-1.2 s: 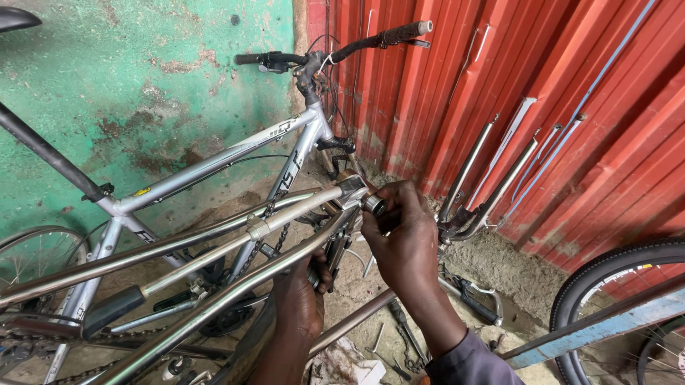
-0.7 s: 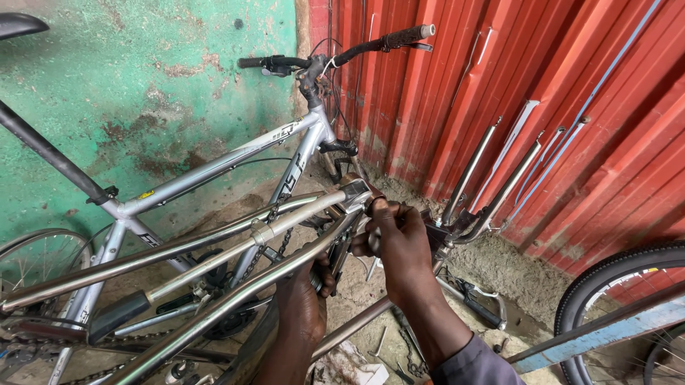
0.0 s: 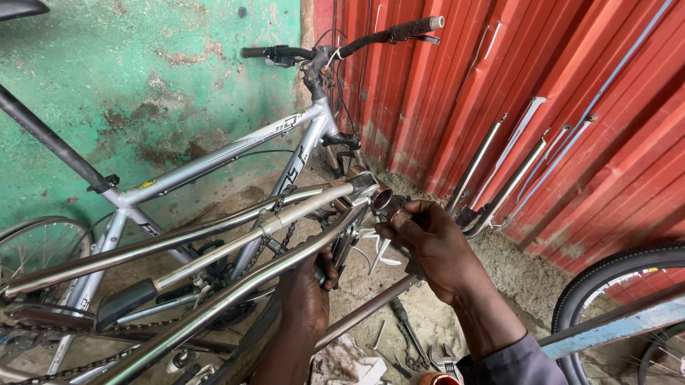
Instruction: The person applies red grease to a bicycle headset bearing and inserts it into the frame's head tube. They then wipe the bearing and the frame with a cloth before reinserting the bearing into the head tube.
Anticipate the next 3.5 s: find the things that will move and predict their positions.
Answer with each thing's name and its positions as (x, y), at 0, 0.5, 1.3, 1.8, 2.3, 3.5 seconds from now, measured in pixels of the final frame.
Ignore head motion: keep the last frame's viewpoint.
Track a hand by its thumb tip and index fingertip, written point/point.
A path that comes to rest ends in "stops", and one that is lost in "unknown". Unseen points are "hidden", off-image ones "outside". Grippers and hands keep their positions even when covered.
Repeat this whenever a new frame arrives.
metal headset bearing ring: (387, 213) (386, 200) (385, 197) (375, 281) (358, 284) (372, 292)
left hand: (321, 249)/(325, 250) (321, 250)/(324, 251) (321, 250)/(325, 256) (373, 309)/(356, 278) (354, 296)/(351, 288) (375, 295)/(374, 295)
right hand: (398, 216)/(403, 211) (377, 212)/(392, 196) (379, 206)/(397, 198) (370, 271)/(378, 270) (377, 303)/(382, 306) (408, 340)/(396, 320)

